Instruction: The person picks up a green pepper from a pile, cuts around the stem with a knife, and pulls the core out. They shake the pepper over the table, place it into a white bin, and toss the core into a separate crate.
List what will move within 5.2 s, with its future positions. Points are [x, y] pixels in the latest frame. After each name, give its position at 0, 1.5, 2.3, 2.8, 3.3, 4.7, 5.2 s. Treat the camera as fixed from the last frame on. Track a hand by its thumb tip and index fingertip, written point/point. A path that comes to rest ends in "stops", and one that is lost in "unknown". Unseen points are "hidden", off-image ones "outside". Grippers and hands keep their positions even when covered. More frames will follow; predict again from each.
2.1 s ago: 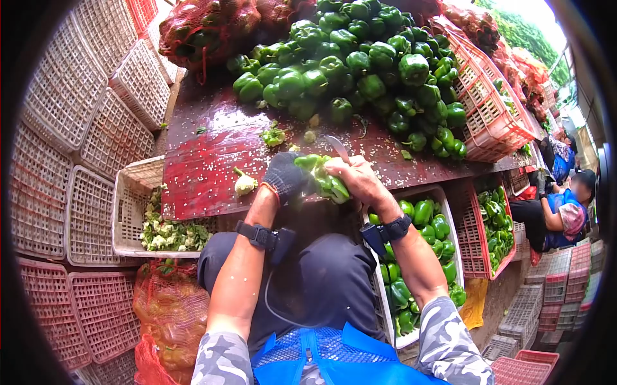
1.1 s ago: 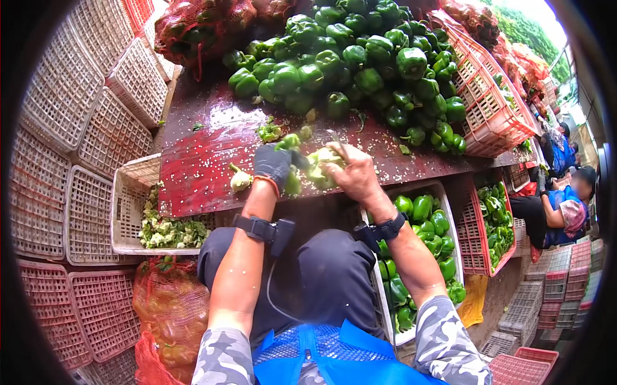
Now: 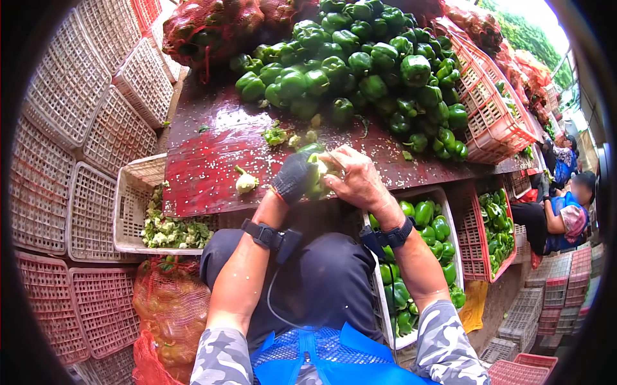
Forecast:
curved knife: hidden [337, 123] [313, 137] [304, 142] hidden hidden [465, 294]
cut green pepper: [316, 171] [298, 168] [292, 171] [292, 173] [274, 162] [317, 163] [317, 152]
left hand: [325, 170]/[327, 163] [298, 170]/[292, 158] [286, 174]/[282, 167] [283, 168]/[279, 161] [274, 150]/[278, 139] [279, 158]/[290, 153] [320, 166]/[310, 150]
right hand: [327, 175]/[323, 158] [303, 143]/[304, 133] [297, 165]/[293, 147] [297, 152]/[291, 139] [290, 153]/[286, 147] [436, 294]/[442, 289] [453, 295]/[460, 290]

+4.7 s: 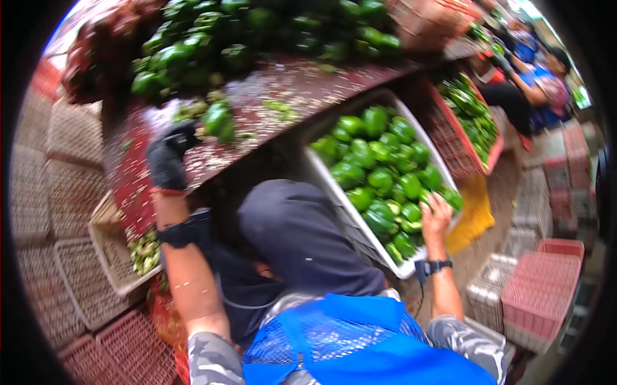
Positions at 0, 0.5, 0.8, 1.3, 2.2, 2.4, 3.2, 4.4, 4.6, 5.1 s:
curved knife: hidden [457, 196] [465, 209] [446, 223] [455, 231] [451, 230] hidden [379, 190] [379, 181] [268, 70]
cut green pepper: [219, 120] [219, 109] [216, 100] [436, 195] hidden hidden hidden hidden hidden hidden
green bell pepper: [167, 63] [167, 63] [167, 63] [167, 63] [167, 63] [167, 63] [167, 63] [160, 54] [159, 60] [227, 91]
left hand: [179, 136]/[187, 126] [233, 121]/[216, 111] [223, 106]/[208, 105] [422, 210]/[431, 191] [429, 205]/[433, 184] [414, 187]/[422, 165] [179, 114]/[180, 94] [173, 58]/[160, 44] [163, 57]/[166, 50] [236, 95]/[240, 84]
right hand: [424, 205]/[429, 196] [443, 200]/[450, 192] [449, 208]/[452, 202] [463, 201]/[430, 188] [441, 244]/[441, 232] [438, 245]/[447, 231] [423, 243]/[437, 233] [363, 203]/[356, 203] [361, 196]/[357, 192] [243, 121]/[248, 69]

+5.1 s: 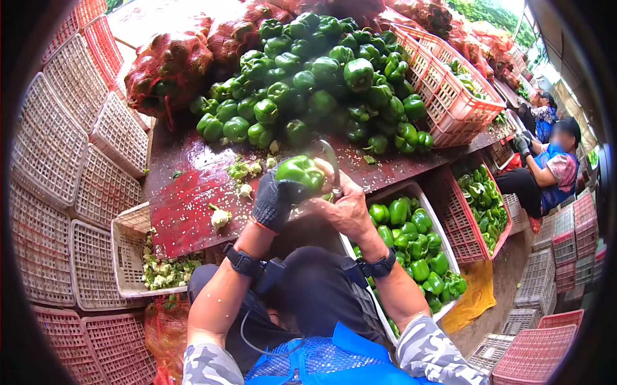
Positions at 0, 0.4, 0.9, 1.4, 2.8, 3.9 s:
curved knife: [334, 168] [337, 177] [317, 190] [332, 185] [314, 176] [323, 151]
green bell pepper: [300, 176] [296, 190] [294, 189] [280, 174] [291, 190] [270, 187]
left hand: [305, 180]/[307, 169] [310, 204]/[301, 171] [307, 198]/[296, 168] [273, 180]/[282, 162] [295, 195]/[292, 186] [264, 181]/[267, 174]
right hand: [308, 203]/[318, 163] [313, 206]/[317, 178] [319, 200]/[315, 224] [329, 203]/[320, 211] [298, 203]/[293, 184] [314, 172]/[311, 159]

